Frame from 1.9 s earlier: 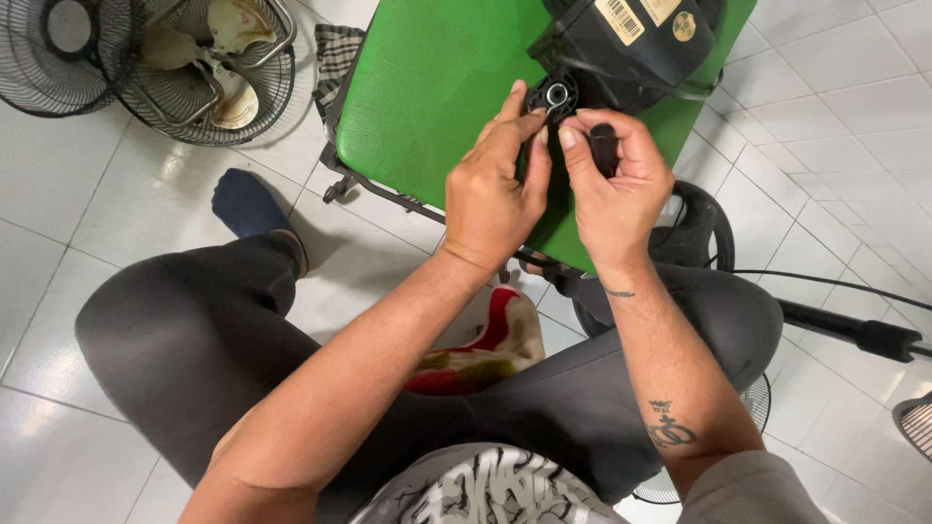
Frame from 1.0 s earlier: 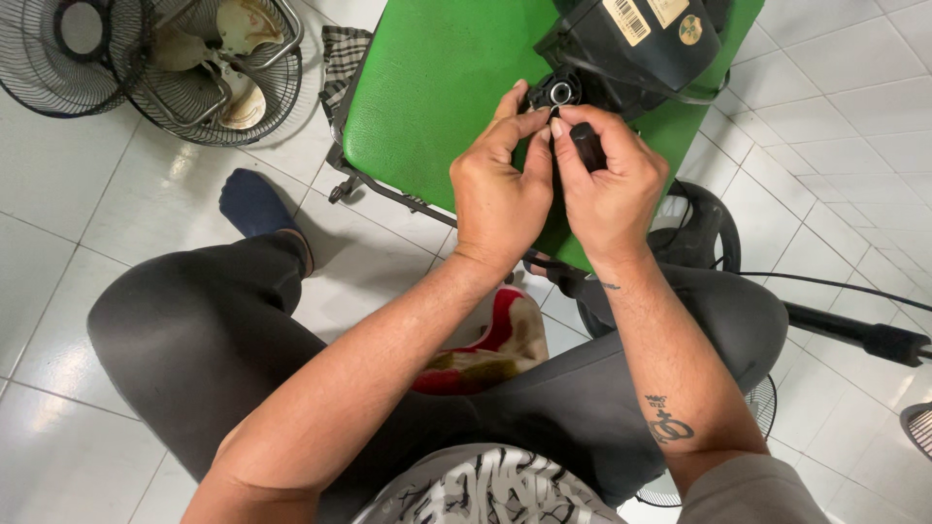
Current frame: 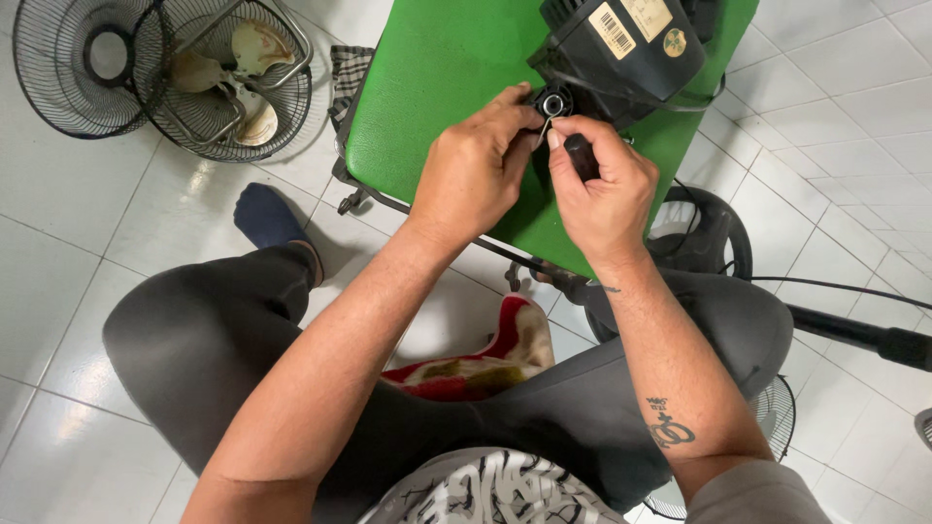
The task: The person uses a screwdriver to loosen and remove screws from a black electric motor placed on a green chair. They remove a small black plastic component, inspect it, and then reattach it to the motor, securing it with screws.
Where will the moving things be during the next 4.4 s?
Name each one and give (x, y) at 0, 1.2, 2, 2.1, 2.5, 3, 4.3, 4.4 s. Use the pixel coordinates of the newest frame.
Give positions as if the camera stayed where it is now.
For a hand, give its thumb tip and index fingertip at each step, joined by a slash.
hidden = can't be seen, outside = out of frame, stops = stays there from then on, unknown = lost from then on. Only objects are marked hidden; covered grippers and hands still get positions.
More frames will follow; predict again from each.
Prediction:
black-handled screwdriver: (581, 156) (614, 168) (606, 220) (601, 220) (602, 204) (620, 178) (602, 167) (604, 166)
tiny screw: hidden hidden (559, 196) (558, 189) (573, 167) hidden hidden hidden
left hand: (531, 138)/(535, 119) (523, 104)/(511, 99) (549, 197)/(550, 209) (547, 189)/(550, 198) (555, 186)/(569, 175) (537, 153)/(521, 100) (543, 156)/(535, 84) (545, 153)/(539, 81)
right hand: (553, 137)/(562, 119) (581, 144)/(591, 127) (559, 202)/(569, 184) (560, 195)/(572, 181) (576, 173)/(588, 159) (588, 149)/(604, 143) (574, 150)/(579, 122) (574, 148)/(579, 120)

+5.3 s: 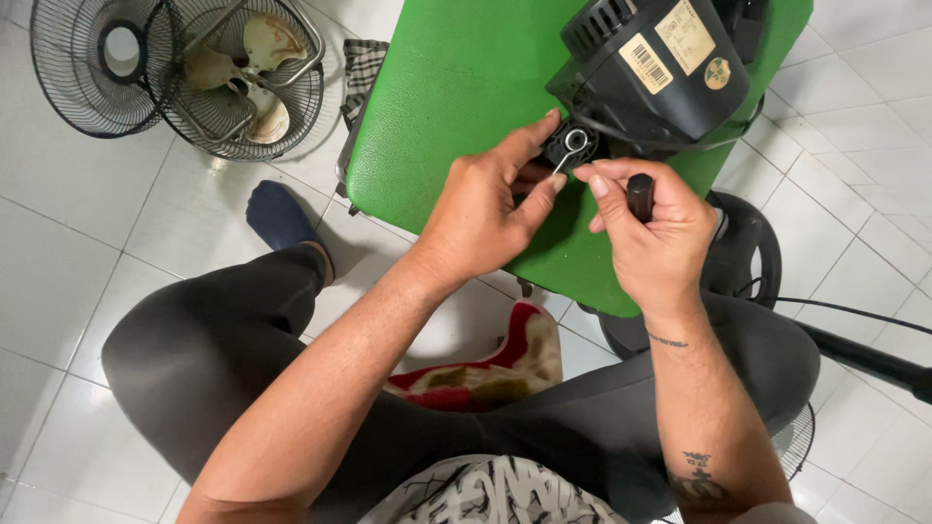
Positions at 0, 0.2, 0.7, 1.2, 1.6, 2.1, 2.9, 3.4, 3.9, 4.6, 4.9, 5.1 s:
black electric fan motor: (658, 70) (653, 62) (630, 64) (632, 61) (632, 62) (633, 59) (644, 59) (640, 53) (623, 53) (623, 44) stops
black-handled screwdriver: (641, 198) (650, 191) (643, 190) (640, 194) (629, 203) (623, 204) (638, 190) (633, 189) (634, 196) (702, 176) (715, 176) (721, 182)
metal wire ring with a straight tail: (572, 147) (575, 149) (559, 146) (560, 141) (554, 135) (553, 134) (560, 130) (564, 133) (539, 134) (608, 119) (642, 118) (645, 123)
tiny screw: (594, 170) (600, 167) (598, 169) (597, 171) (585, 179) (580, 180) (586, 167) (582, 160) (581, 167) (651, 137) hidden hidden
left hand: (556, 183)/(551, 111) (563, 194)/(557, 116) (550, 185)/(547, 112) (545, 180)/(545, 112) (533, 163)/(541, 109) (536, 158)/(545, 110) (546, 165)/(542, 98) (548, 175)/(545, 101) (522, 180)/(501, 93) (588, 186)/(585, 89) (595, 193)/(602, 93) (598, 193)/(600, 96)
right hand: (597, 178)/(600, 167) (603, 172)/(613, 167) (595, 173)/(602, 168) (594, 177)/(607, 163) (585, 185)/(595, 177) (578, 186)/(587, 176) (588, 178)/(595, 166) (585, 165)/(592, 159) (582, 171)/(611, 153) (654, 144)/(668, 138) (666, 151)/(684, 143) (668, 157)/(685, 147)

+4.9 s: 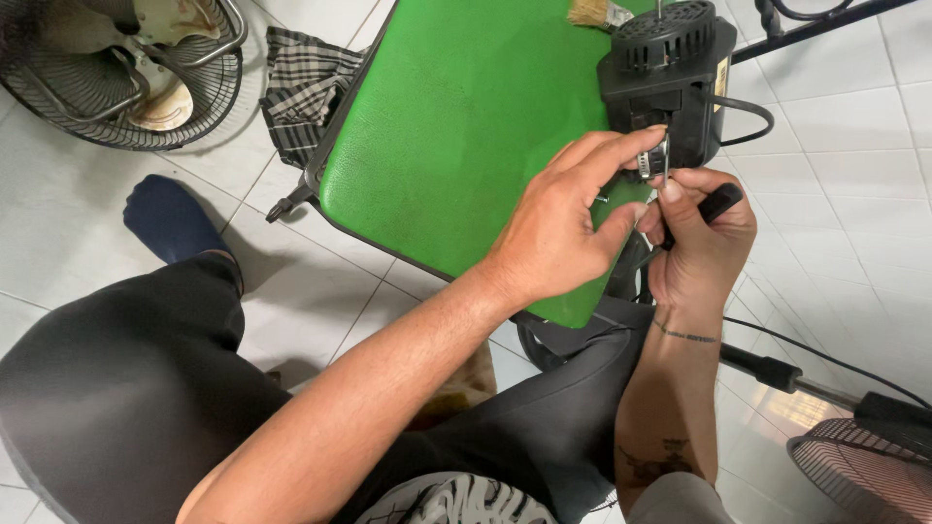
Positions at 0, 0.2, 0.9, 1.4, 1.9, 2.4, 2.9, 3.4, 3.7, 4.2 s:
black electric fan motor: (664, 87) (674, 87) (716, 105) (732, 117) (731, 105) (735, 101) stops
black-handled screwdriver: (712, 207) (717, 212) (761, 198) (765, 203) (745, 220) (727, 217) (730, 217) (719, 223) stops
metal wire ring with a straight tail: (666, 153) (670, 157) (726, 163) (717, 205) (705, 213) (709, 208) stops
left hand: (631, 213)/(661, 127) (638, 213)/(664, 130) (699, 177)/(742, 122) (678, 216)/(737, 174) (671, 223)/(718, 182) (676, 219)/(721, 177) (675, 214)/(716, 169) (675, 214)/(713, 169) (672, 214)/(713, 174) (694, 234)/(711, 168)
right hand: (672, 183)/(686, 178) (674, 188)/(687, 181) (730, 169)/(731, 159) (716, 190)/(723, 176) (702, 203)/(704, 195) (687, 202)/(682, 196) (682, 206)/(686, 199) stops

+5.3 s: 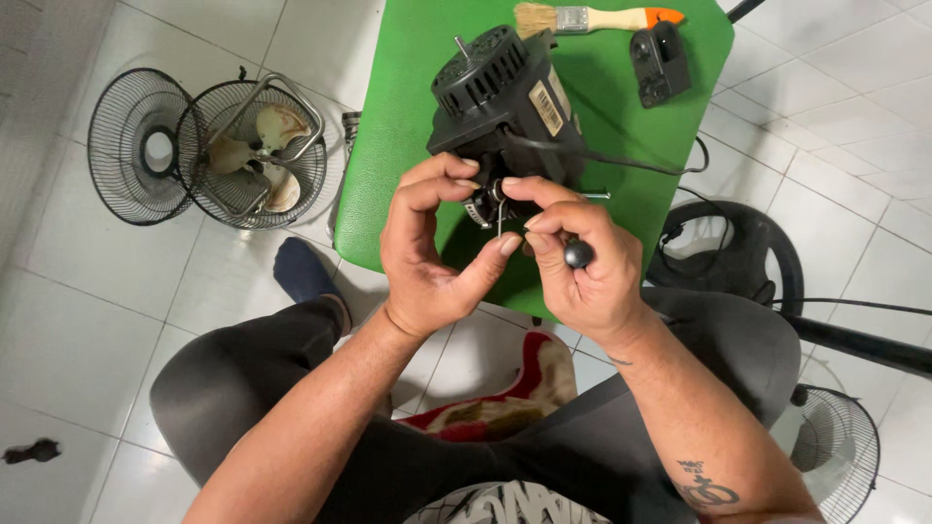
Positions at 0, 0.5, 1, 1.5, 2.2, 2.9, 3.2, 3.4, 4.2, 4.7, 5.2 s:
black electric fan motor: (507, 116) (514, 117) (544, 132) (552, 123) (525, 98) (524, 98) (522, 97) (519, 97) (522, 95) (516, 96) (533, 83)
black-handled screwdriver: (578, 255) (599, 249) (587, 255) (600, 244) (555, 238) (550, 244) (550, 242) (548, 244) (550, 243) (565, 237) (547, 252)
metal wire ring with a straight tail: (499, 204) (521, 216) (510, 232) (504, 167) (432, 127) (421, 116) (440, 125) (436, 127) (442, 133) (453, 158) (501, 177)
left hand: (513, 238)/(462, 194) (529, 258)/(480, 207) (536, 239)/(507, 197) (500, 185)/(476, 180) (420, 145)/(415, 143) (387, 130)/(397, 131) (416, 136)/(419, 136) (416, 138)/(415, 138) (429, 139)/(394, 117) (448, 159)/(430, 150) (487, 180)/(491, 166)
right hand: (531, 230)/(546, 220) (551, 221)/(564, 213) (539, 225)/(555, 215) (550, 210)/(568, 201) (541, 203)/(541, 201) (529, 211)/(533, 208) (526, 208)/(531, 206) (524, 210)/(529, 208) (531, 209)/(533, 211) (541, 201)/(544, 202) (524, 212)/(528, 215)

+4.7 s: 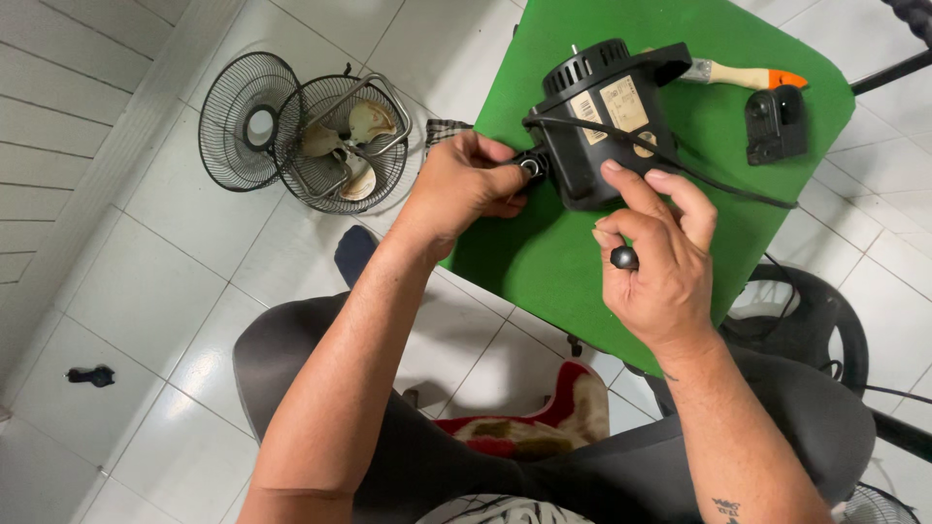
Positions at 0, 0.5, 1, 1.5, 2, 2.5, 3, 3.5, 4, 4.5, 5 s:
black electric fan motor: (603, 122) (622, 114) (613, 114) (614, 115) (609, 116) (612, 114) (611, 116) (610, 118) (611, 111) (614, 106) (614, 103)
black-handled screwdriver: (623, 259) (603, 271) (573, 241) (649, 238) (662, 232) (655, 228) (648, 229) (647, 230) (652, 220) (644, 220) (630, 224)
metal wire ring with a straight tail: (529, 169) (572, 193) (563, 194) (566, 193) (560, 194) (564, 192) (563, 194) (559, 194) (566, 192) (576, 190) (577, 186)
left hand: (524, 169)/(507, 158) (557, 194)/(561, 183) (557, 198)/(555, 189) (555, 196)/(555, 184) (555, 223)/(561, 175) (565, 220)/(561, 173) (572, 229)/(561, 175) (555, 227)/(556, 177) (561, 230)/(552, 176) (597, 235)/(550, 183) (600, 228)/(556, 170)
right hand: (606, 222)/(611, 222) (587, 230)/(592, 231) (581, 229)/(575, 216) (615, 206)/(623, 206) (623, 206)/(628, 207) (604, 214)/(612, 206) (599, 214)/(605, 205) (601, 215)/(607, 206) (606, 207)/(613, 199) (604, 207)/(607, 190) (596, 218)/(597, 185)

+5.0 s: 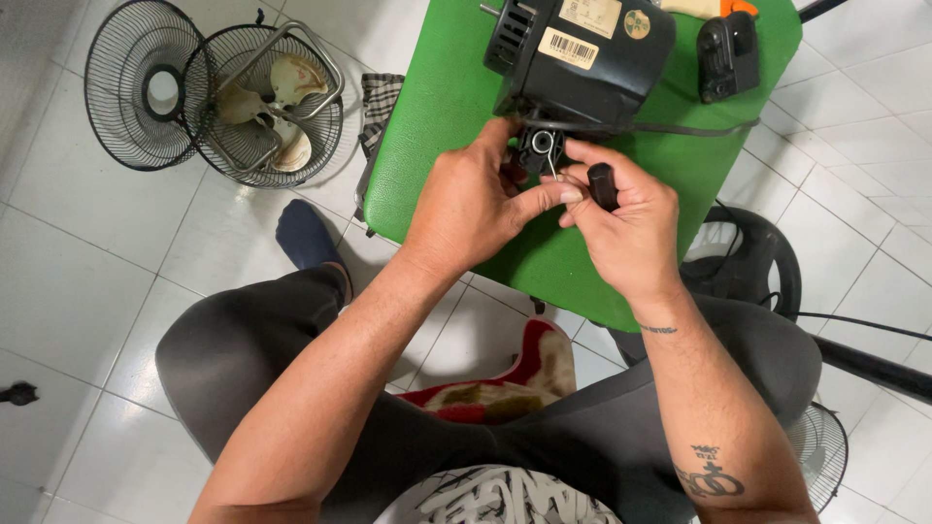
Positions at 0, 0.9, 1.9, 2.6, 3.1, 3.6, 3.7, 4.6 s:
black electric fan motor: (580, 49) (590, 42) (594, 51) (597, 37) (593, 39) (589, 42) (590, 42) (568, 42)
black-handled screwdriver: (603, 186) (602, 171) (604, 163) (634, 159) (636, 159) (640, 165) (639, 164) (612, 152)
left hand: (573, 195)/(520, 132) (571, 189)/(525, 120) (554, 192)/(532, 129) (551, 187)/(527, 108) (551, 187)/(524, 110) (544, 181)/(522, 110) stops
right hand: (567, 182)/(566, 146) (577, 179)/(571, 133) (573, 169)/(571, 131) (594, 157)/(589, 148) (589, 164)/(587, 142) (595, 157)/(589, 147) (596, 156)/(591, 148) (567, 143)/(564, 135)

